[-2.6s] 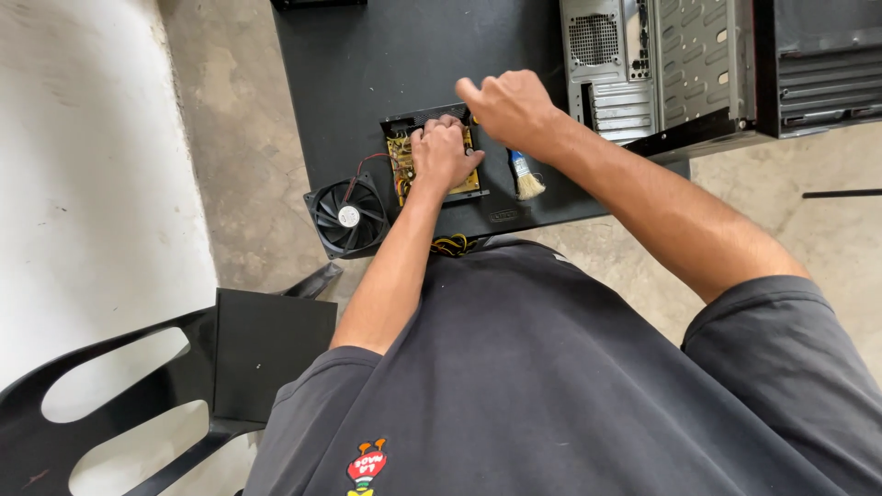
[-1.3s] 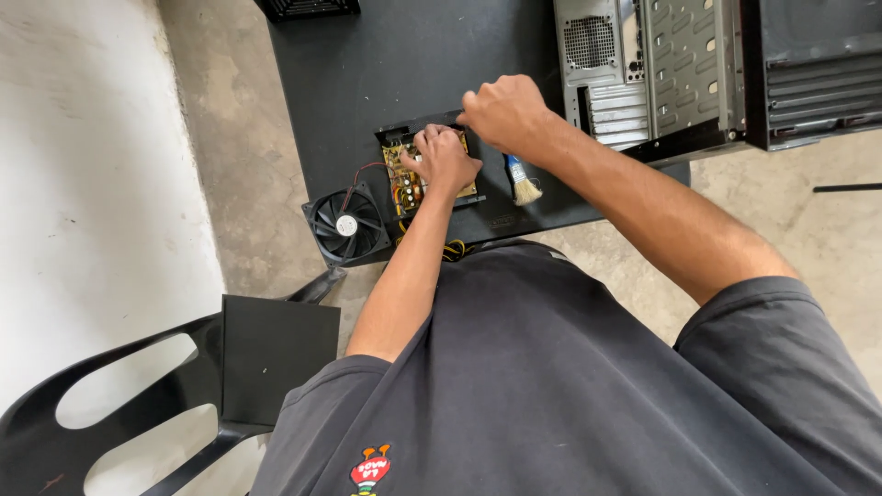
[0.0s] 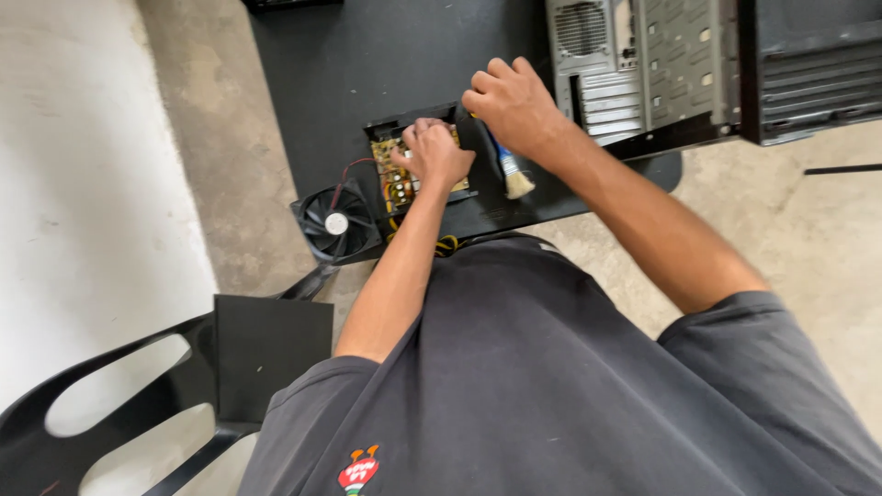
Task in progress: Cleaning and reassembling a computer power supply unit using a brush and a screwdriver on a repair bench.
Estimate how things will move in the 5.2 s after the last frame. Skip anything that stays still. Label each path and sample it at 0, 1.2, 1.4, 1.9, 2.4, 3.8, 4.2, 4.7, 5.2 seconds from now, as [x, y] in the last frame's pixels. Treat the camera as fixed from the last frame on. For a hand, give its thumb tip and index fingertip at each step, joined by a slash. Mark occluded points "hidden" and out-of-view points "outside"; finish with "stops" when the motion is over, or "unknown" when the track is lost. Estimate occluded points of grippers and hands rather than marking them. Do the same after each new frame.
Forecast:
yellow-handled screwdriver: [475, 116] [448, 134] [450, 133] outside outside [487, 167] [485, 168] [483, 166] [475, 177]
left hand: [465, 154]/[447, 133] [462, 155]/[439, 130] [464, 152]/[438, 126] [452, 189]/[436, 158] [373, 232]/[362, 214] [457, 201]/[442, 137] [459, 201]/[447, 143] [462, 205]/[457, 166] [477, 187]/[478, 153]
right hand: [488, 104]/[483, 109] [454, 132]/[457, 131] [460, 129]/[458, 126] [428, 8]/[425, 6] outside [477, 169]/[480, 164] [477, 166]/[478, 164] [474, 167]/[476, 163] [466, 187]/[467, 170]

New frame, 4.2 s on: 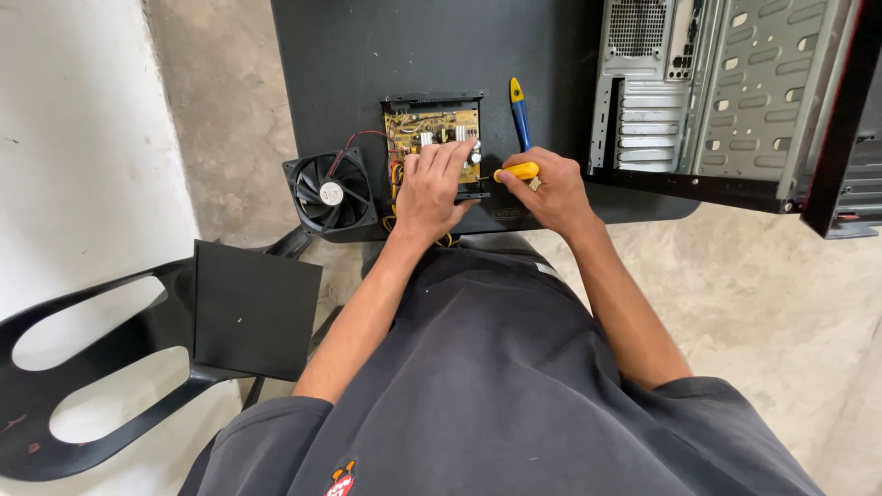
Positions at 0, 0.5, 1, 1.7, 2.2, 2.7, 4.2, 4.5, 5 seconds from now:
yellow-handled screwdriver: [510, 174] [508, 171] [497, 180] [479, 176] [474, 168] [491, 174] [500, 164] [498, 167] [471, 135]
left hand: [473, 199]/[473, 139] [475, 202]/[478, 164] [495, 188]/[503, 153] [488, 176]/[484, 175] [495, 175]/[491, 171] [499, 182]/[490, 170] [497, 176]/[501, 163] [507, 175]/[498, 159] [490, 146]/[475, 130]
right hand: [501, 171]/[503, 168] [498, 171]/[500, 167] [487, 192]/[491, 174] [484, 175]/[497, 177] [477, 181]/[488, 175] [478, 196]/[488, 152] [494, 174]/[512, 147] [495, 185]/[496, 157] [485, 181]/[481, 178]

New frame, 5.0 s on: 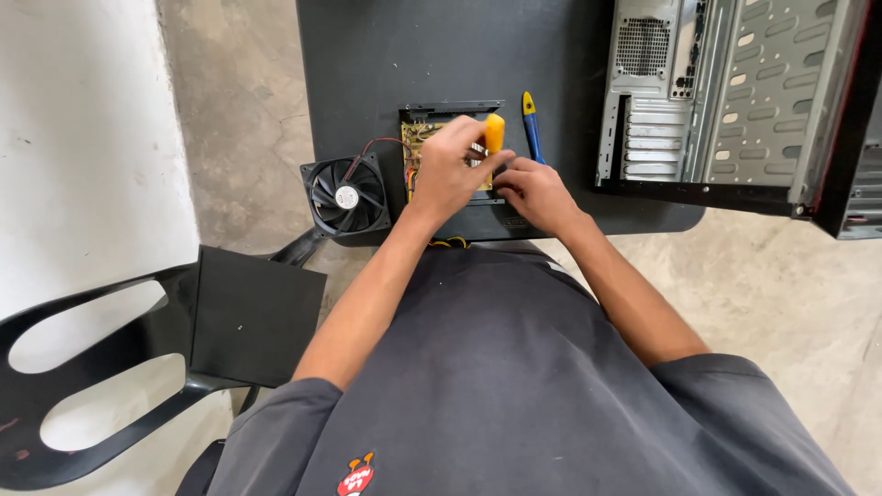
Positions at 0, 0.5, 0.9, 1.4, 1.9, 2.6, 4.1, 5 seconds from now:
yellow-handled screwdriver: [493, 141] [344, 132] [341, 95] [374, 79] [375, 81] [374, 82] [367, 79] [367, 79]
small silver screw: hidden hidden [522, 126] outside outside outside hidden hidden
left hand: [512, 151]/[498, 136] [358, 122]/[347, 114] [354, 90]/[344, 92] [377, 88]/[365, 50] [373, 94]/[362, 53] [374, 98]/[363, 56] [454, 177]/[453, 140] [487, 183]/[450, 113]
right hand: [499, 189]/[496, 186] [492, 179]/[498, 184] [523, 131]/[519, 122] outside outside outside [474, 179]/[474, 131] [461, 182]/[450, 136]

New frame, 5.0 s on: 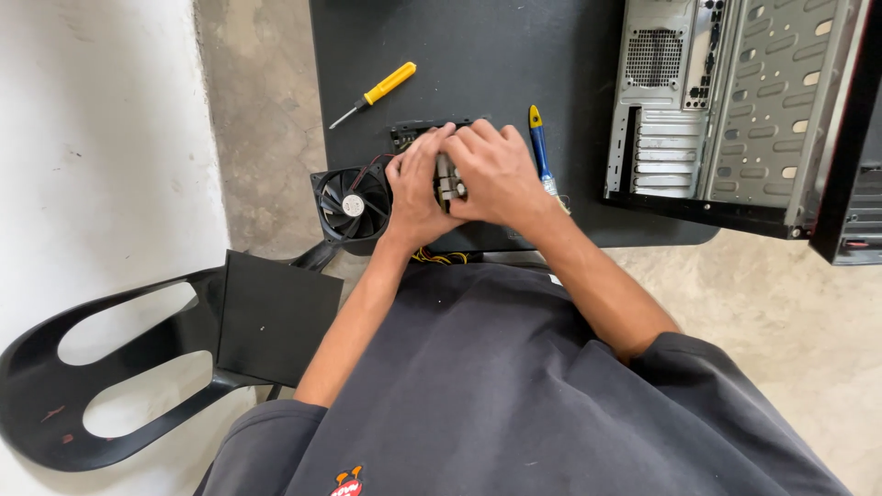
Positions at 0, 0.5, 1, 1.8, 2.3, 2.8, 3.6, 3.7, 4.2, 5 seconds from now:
blue and yellow paintbrush: [540, 154] [540, 154] [537, 171] [501, 164] [494, 148] [495, 146] [498, 139] [495, 137] [499, 150] [536, 137]
left hand: [485, 195]/[447, 129] [458, 198]/[424, 120] [466, 205]/[411, 126] [470, 201]/[421, 121] [467, 206]/[438, 126] [463, 211]/[452, 143] [458, 208]/[451, 148] [459, 209]/[451, 146] [458, 209]/[447, 146] [460, 204]/[436, 139]
right hand: [460, 194]/[448, 151] [497, 125]/[500, 98] [522, 184]/[528, 167] [488, 170]/[488, 170] [468, 150]/[472, 143] [439, 159]/[448, 154] [438, 158]/[444, 154] [438, 159]/[444, 156] [455, 168]/[459, 165] [538, 123]/[537, 130]

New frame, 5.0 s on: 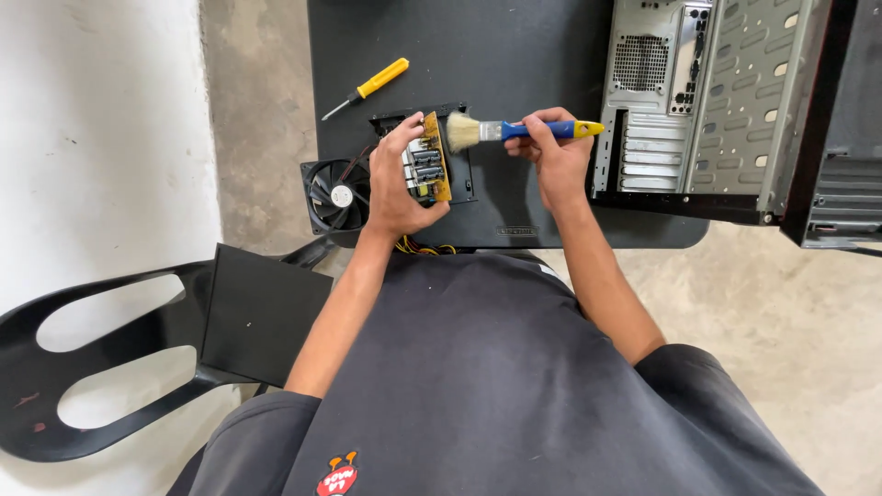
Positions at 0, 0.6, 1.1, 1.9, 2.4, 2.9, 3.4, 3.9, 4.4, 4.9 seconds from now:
blue and yellow paintbrush: [521, 131] [484, 169] [472, 150] [472, 172] [459, 140] [453, 123] [480, 171] [489, 164] stops
yellow power supply circuit board: [426, 163] [424, 165] [421, 162] [414, 158] [411, 159] [409, 155] [419, 163] [428, 167] [434, 167] [437, 169]
left hand: [444, 194]/[421, 125] [445, 196]/[418, 130] [447, 187]/[413, 124] [444, 180]/[407, 120] [444, 179]/[396, 118] [443, 176]/[392, 114] [439, 195]/[409, 119] [438, 203]/[426, 130] [440, 202]/[433, 132] [442, 204]/[434, 136]
right hand: [524, 118]/[523, 124] [478, 179]/[479, 176] [464, 151]/[464, 151] [463, 172]/[463, 176] [441, 144]/[437, 138] [447, 120]/[445, 117] [479, 175]/[480, 172] [473, 167]/[473, 164] [468, 160]/[473, 169] [472, 161]/[478, 173]

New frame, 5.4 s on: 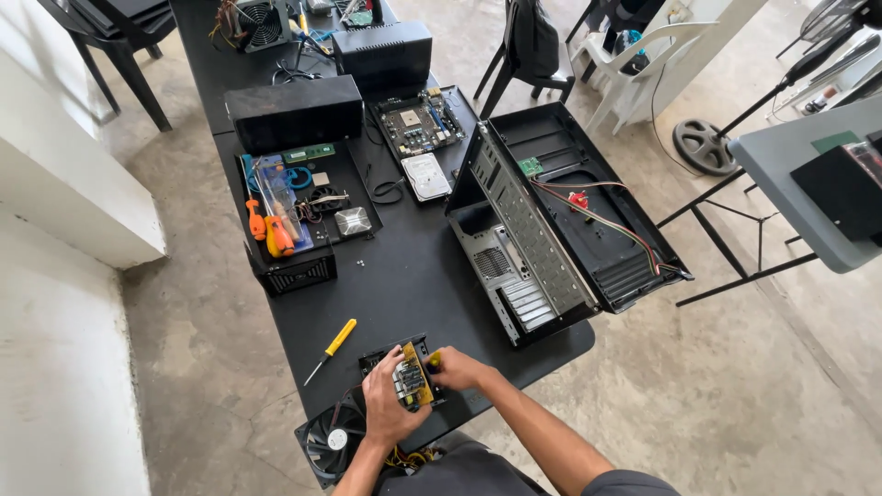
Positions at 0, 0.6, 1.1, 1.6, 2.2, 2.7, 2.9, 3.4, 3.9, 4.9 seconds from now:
right hand: [429, 379]/[422, 382] [426, 361]/[421, 356] [424, 372]/[415, 365] [425, 374]/[418, 369] [426, 368]/[419, 358] [428, 367]/[420, 358] [431, 374]/[420, 371] [425, 368]/[424, 366] [432, 366]/[421, 356] [432, 372]/[425, 365]

